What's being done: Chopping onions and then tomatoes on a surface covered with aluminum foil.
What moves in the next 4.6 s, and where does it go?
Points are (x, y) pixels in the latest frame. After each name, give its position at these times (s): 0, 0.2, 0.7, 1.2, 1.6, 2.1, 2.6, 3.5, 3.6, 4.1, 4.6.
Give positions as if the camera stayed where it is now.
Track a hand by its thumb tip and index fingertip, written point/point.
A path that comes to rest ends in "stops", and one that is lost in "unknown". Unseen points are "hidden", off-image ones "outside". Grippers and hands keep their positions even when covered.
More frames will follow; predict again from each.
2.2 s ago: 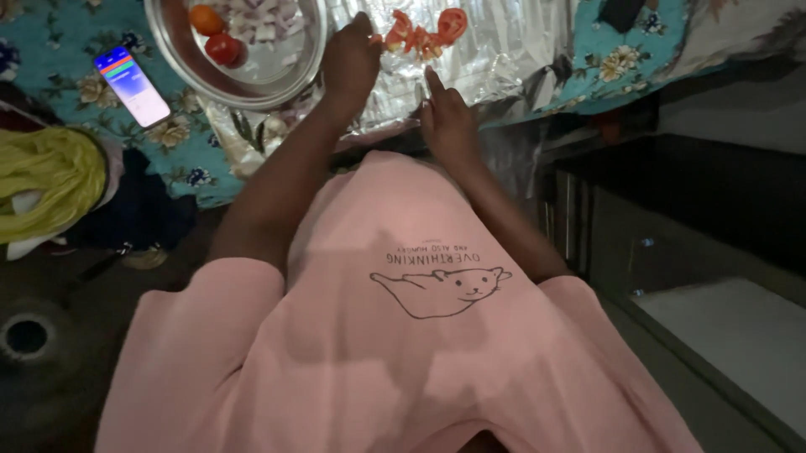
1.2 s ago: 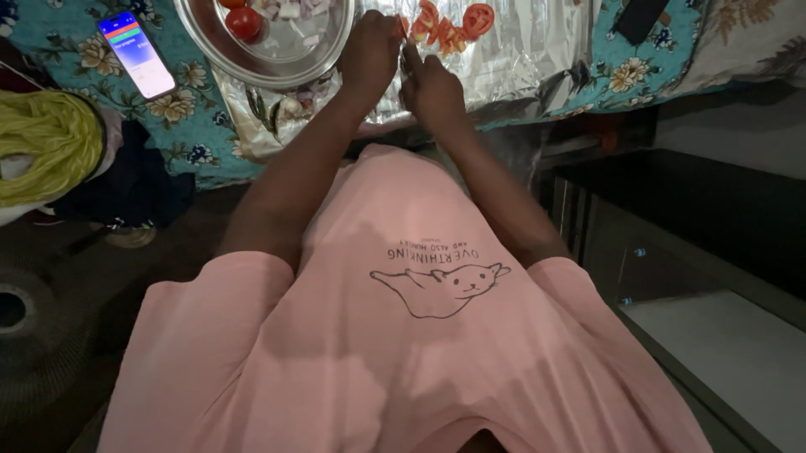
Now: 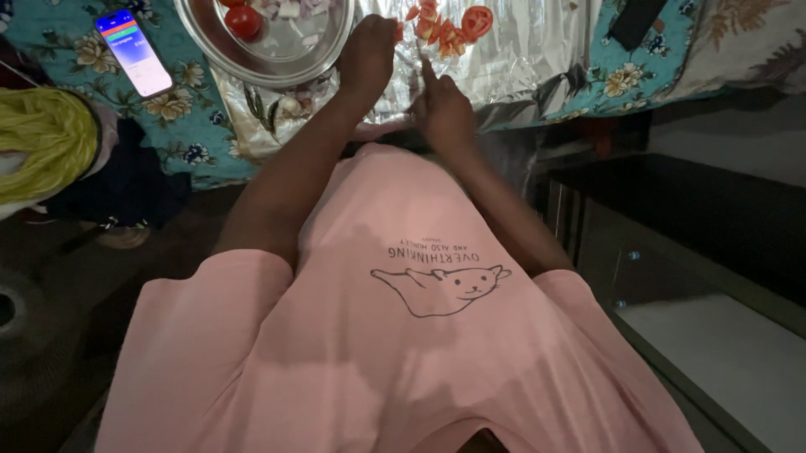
knife with pink handle: (419, 54) (406, 49) (406, 45) (412, 60) (411, 53) (420, 53) (455, 60) (466, 51) (453, 46) (428, 40) (412, 49)
left hand: (394, 34)/(394, 26) (394, 34)/(394, 29) (395, 36)/(393, 34) (396, 44)/(395, 40) (398, 44)/(396, 40) (398, 39)/(391, 37) (412, 20)/(412, 11) (389, 43)/(393, 15) (388, 38)/(392, 17) (396, 54)/(400, 30) (388, 37)/(387, 26)
right hand: (419, 98)/(423, 56) (405, 90)/(409, 49) (407, 80)/(404, 43) (416, 107)/(416, 64) (417, 93)/(413, 53) (422, 100)/(426, 56) (453, 91)/(460, 60) (466, 85)/(471, 63) (455, 81)/(459, 59) (432, 76)/(436, 50) (412, 81)/(415, 46)

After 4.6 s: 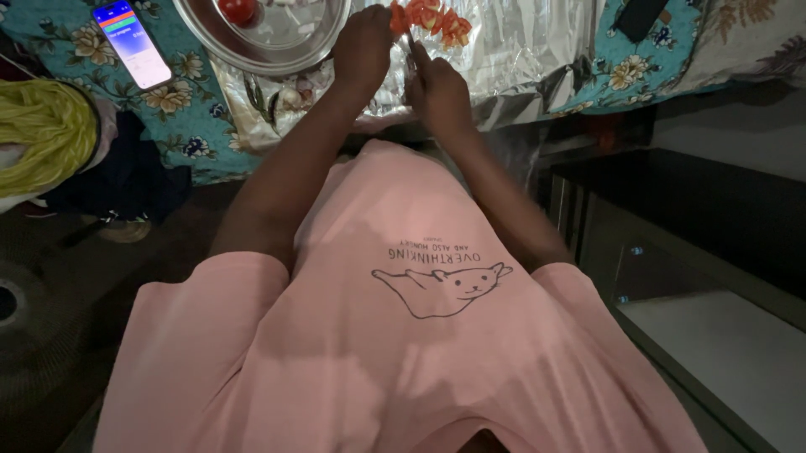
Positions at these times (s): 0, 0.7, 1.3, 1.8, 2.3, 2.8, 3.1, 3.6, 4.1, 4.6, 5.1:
knife with pink handle: (412, 44) (402, 20) (404, 48) (433, 58) (409, 45) (401, 26) (406, 46) (422, 54) (409, 48) (402, 27) (403, 42)
left hand: (388, 31)/(387, 21) (397, 36)/(394, 31) (390, 37)/(395, 25) (390, 41)/(393, 27) (394, 33)/(394, 28) (398, 37)/(395, 31) (394, 35)/(394, 26) (392, 41)/(394, 32) stops
right hand: (412, 77)/(415, 42) (401, 55)/(403, 26) (404, 84)/(407, 43) (429, 98)/(438, 66) (419, 84)/(417, 50) (401, 63)/(405, 23) (410, 81)/(408, 47) (429, 100)/(432, 65) (419, 89)/(417, 54) (404, 62)/(405, 25) (405, 82)/(406, 43)

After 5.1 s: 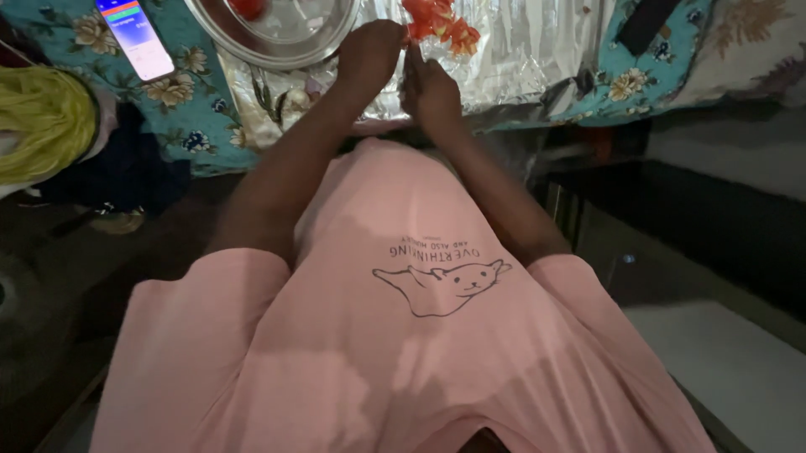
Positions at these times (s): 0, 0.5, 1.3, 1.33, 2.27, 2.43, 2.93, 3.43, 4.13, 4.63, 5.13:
knife with pink handle: (409, 43) (423, 70) (421, 48) (421, 46) (430, 46) (424, 43) (413, 27) (421, 54) (487, 27) stops
cut tomato pieces: (440, 23) (440, 21) (436, 21) (436, 22) (437, 24) (436, 25) (440, 24) (438, 26) (431, 31) (428, 25) (415, 24)
left hand: (401, 38)/(401, 36) (396, 37)/(406, 22) (413, 30)/(408, 27) (413, 30)/(408, 27) outside (404, 6)/(398, 12) (403, 15)/(397, 24) (397, 11)/(391, 19) (381, 42)/(384, 20) (395, 32)/(400, 8) (406, 43)/outside
right hand: (410, 82)/(413, 44) (428, 114)/(433, 79) (421, 89)/(426, 51) (419, 87)/(425, 49) (429, 94)/(438, 54) (425, 85)/(432, 49) (410, 71)/(421, 30) (422, 95)/(428, 59) (484, 62)/(498, 33) (439, 54)/outside (407, 52)/(418, 1)

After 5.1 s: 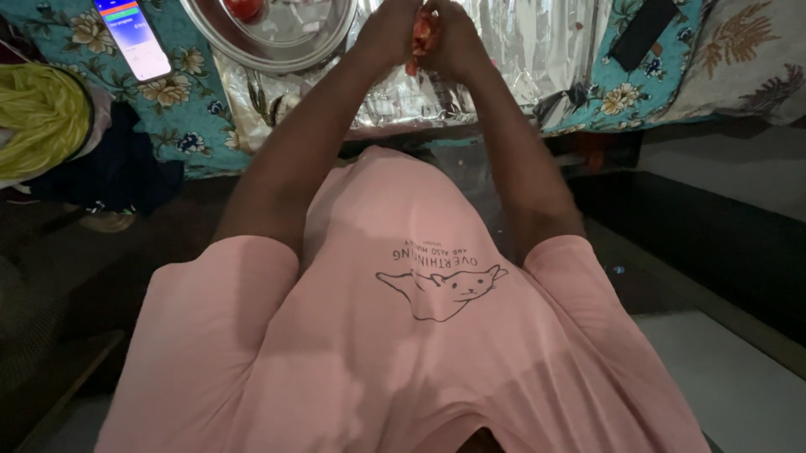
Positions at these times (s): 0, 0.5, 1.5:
cut tomato pieces: (423, 34) (424, 28) (301, 10)
left hand: (413, 52)/(421, 2) (422, 47)/(422, 13) (288, 25)/(280, 2)
right hand: (414, 61)/(426, 12) (418, 54)/(427, 15) (322, 2)/outside

